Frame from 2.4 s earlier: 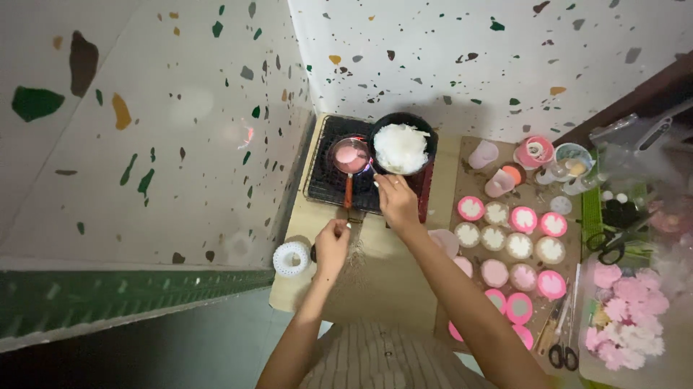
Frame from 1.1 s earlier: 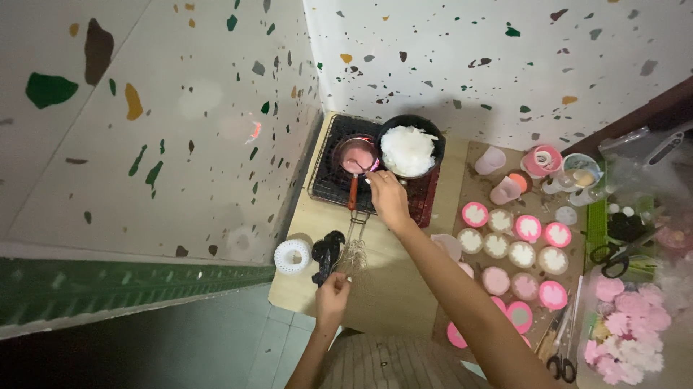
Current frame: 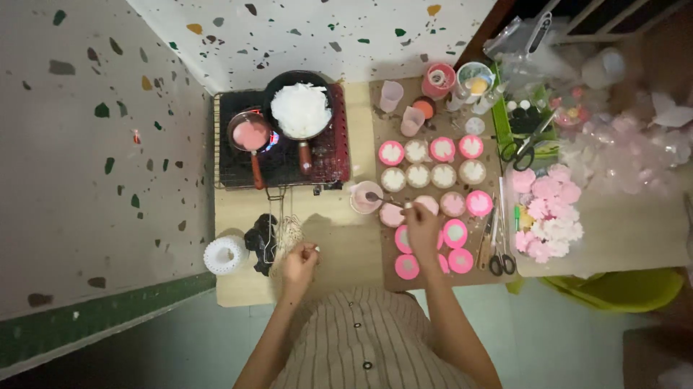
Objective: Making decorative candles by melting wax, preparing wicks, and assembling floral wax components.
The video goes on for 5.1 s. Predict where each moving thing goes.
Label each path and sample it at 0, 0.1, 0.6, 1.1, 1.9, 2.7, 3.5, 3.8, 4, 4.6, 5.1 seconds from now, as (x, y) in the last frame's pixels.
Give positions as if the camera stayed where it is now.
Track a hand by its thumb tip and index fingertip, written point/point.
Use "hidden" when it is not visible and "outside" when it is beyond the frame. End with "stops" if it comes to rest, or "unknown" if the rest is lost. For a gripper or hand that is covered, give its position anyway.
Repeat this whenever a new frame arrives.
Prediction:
small metal spoon: (386, 201) (380, 200) (364, 206) (363, 204) (363, 204) (363, 204) (363, 204) (363, 204) (363, 204) (363, 204) hidden
translucent round silicone mold: (444, 175) (444, 175) (444, 175) (444, 175) (443, 169) (436, 174) (446, 175) (445, 177) (445, 179) (444, 180) (381, 203)
white wax flower: (444, 174) (444, 174) (444, 174) (444, 174) (443, 168) (436, 173) (445, 174) (445, 176) (445, 178) (443, 179) (380, 202)
left hand: (314, 251)/(315, 247) (318, 251)/(319, 250) (325, 255)/(325, 252) (337, 258)/(338, 252) (363, 254)/(361, 249) (351, 251)/(351, 248) (340, 253)/(340, 253) (339, 254)/(340, 253) (337, 255)/(339, 254) (338, 255)/(339, 254) (376, 219)/(374, 206)
right hand: (408, 208)/(404, 209) (397, 212)/(396, 206) (370, 229)/(370, 208) (453, 201)/(456, 200) (436, 180)/(457, 161) (429, 183)/(453, 168) (435, 185)/(463, 172) (434, 187)/(461, 175) (435, 188)/(460, 176) (433, 189)/(461, 174) (379, 224)/(393, 188)

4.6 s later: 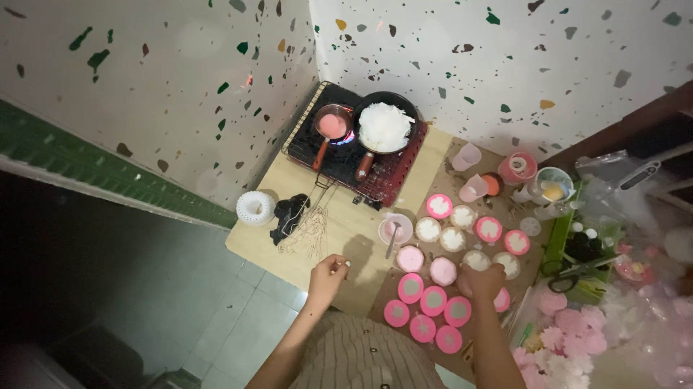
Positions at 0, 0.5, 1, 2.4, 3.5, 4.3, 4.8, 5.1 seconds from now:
translucent round silicone mold: (476, 263) (410, 242) (410, 233) (419, 264) (429, 243) (430, 258) (447, 278) (460, 285)
white wax flower: (476, 261) (410, 241) (411, 232) (419, 264) (429, 243) (430, 258) (447, 278) (460, 285)
left hand: (347, 263)/(347, 264) (399, 251)/(403, 240) (415, 236)/(420, 228) (425, 262)/(431, 257) (428, 238)/(434, 238) (423, 248)/(432, 249) (451, 271)/(455, 271) (457, 273)/(469, 275)
right hand: (462, 263)/(496, 265) (398, 256)/(429, 233) (429, 239)/(426, 238) (436, 272)/(430, 278) (436, 266)/(433, 264) (440, 277)/(435, 271) (456, 293)/(454, 299) (474, 299)/(465, 302)

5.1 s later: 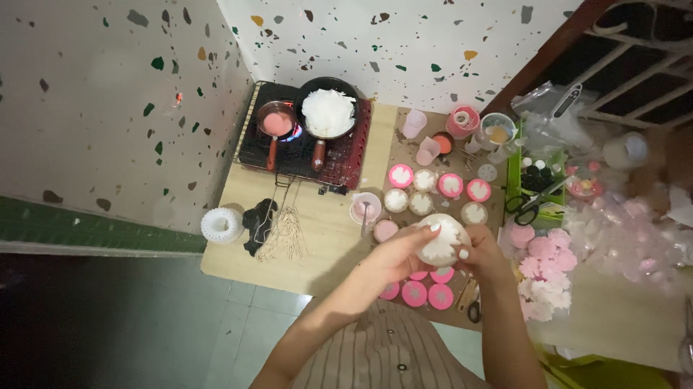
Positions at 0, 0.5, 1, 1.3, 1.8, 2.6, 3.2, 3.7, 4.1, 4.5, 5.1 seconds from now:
translucent round silicone mold: (442, 240) (433, 221) (431, 209) (428, 215) (434, 208) (433, 213) (438, 212) (410, 212) (390, 210) (403, 229) (460, 250)
white wax flower: (442, 240) (434, 221) (429, 210) (425, 215) (433, 209) (430, 213) (435, 211) (410, 214) (391, 214) (402, 231) (528, 275)
left hand: (434, 229)/(446, 228) (432, 216)/(436, 218) (426, 208)/(431, 200) (426, 201)/(434, 203) (426, 197)/(435, 196) (425, 199)/(434, 201) (422, 198)/(429, 205) (392, 198)/(401, 202) (375, 200)/(383, 204) (383, 221)/(390, 220) (440, 237)/(443, 242)
right hand: (457, 249)/(451, 254) (445, 234)/(443, 240) (447, 232)/(440, 222) (435, 235)/(431, 227) (429, 229)/(430, 221) (434, 235)/(431, 228) (419, 232)/(456, 197) (390, 221)/(429, 194) (368, 221)/(409, 201) (390, 238)/(426, 217) (547, 288)/(536, 259)

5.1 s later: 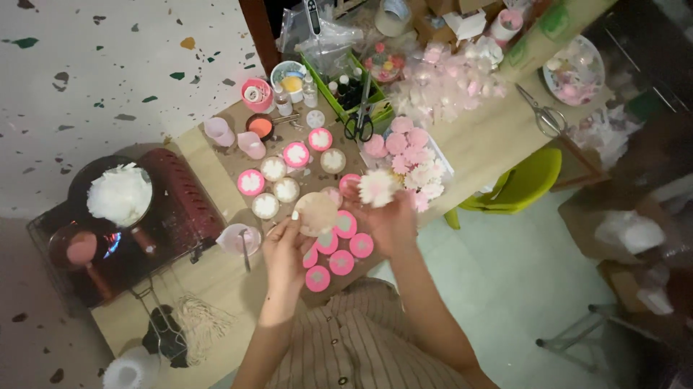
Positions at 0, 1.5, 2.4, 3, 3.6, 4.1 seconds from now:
translucent round silicone mold: (315, 214) (272, 215) (205, 261) (315, 176) (307, 168) (307, 168)
white wax flower: (377, 187) hidden (396, 173) stops
left hand: (293, 218)/(301, 218) (249, 223)/(256, 216) (187, 277)/(194, 265) (308, 175)/(301, 173) (276, 247)/(274, 243) (237, 312)/(232, 314)
right hand: (387, 190)/(368, 172) (394, 173)/(410, 180) (387, 191)/(388, 187) (385, 210)/(386, 207) (461, 122)/(462, 120) (553, 124)/(553, 122)

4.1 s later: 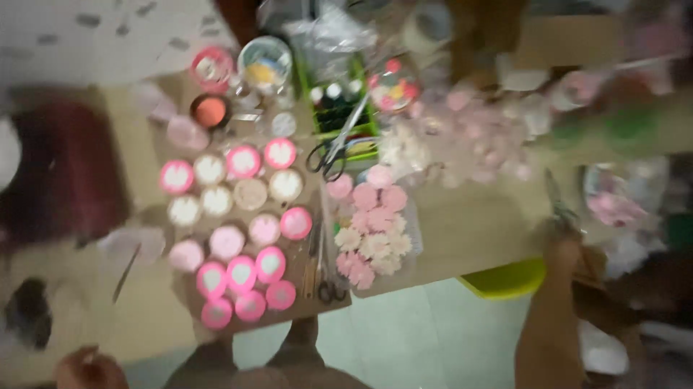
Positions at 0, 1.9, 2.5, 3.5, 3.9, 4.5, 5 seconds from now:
large silver scissors: (560, 207) hidden (166, 358) (164, 333) (173, 346) (206, 360) (188, 360)
left hand: (99, 355)/(90, 358) (144, 305)/(109, 300) (105, 333)/(77, 323) (101, 346)/(87, 333) (87, 316)/(71, 307) (87, 330)/(85, 320) (116, 346)/(106, 337)

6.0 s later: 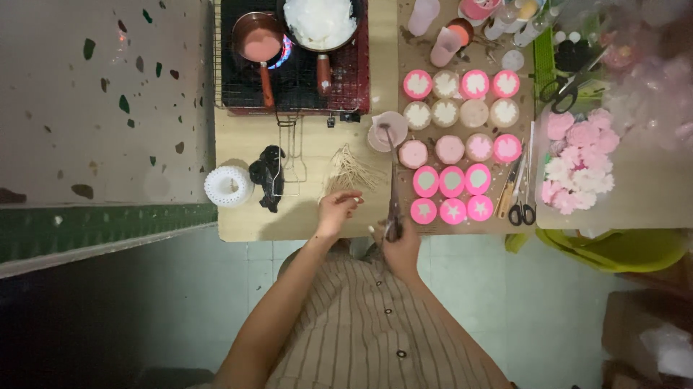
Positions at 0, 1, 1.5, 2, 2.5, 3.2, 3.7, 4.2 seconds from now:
large silver scissors: (393, 211) (419, 190) (408, 239) (396, 227) (391, 215) (400, 223) (403, 207) (404, 209)
single cream wick: (356, 199) (387, 198) (389, 183) (394, 188) (390, 185) (370, 186) (354, 192) (354, 193)
left hand: (354, 201)/(359, 194) (378, 202)/(380, 199) (384, 186)/(386, 182) (386, 191)/(388, 187) (384, 187)/(384, 183) (369, 189)/(369, 184) (356, 193)/(354, 189) (352, 193)/(353, 188)
right hand: (374, 229)/(388, 227) (400, 196)/(412, 197) (403, 238)/(406, 246) (390, 232)/(397, 241) (386, 220)/(392, 233) (394, 221)/(395, 242) (398, 206)/(403, 218) (399, 210)/(406, 224)

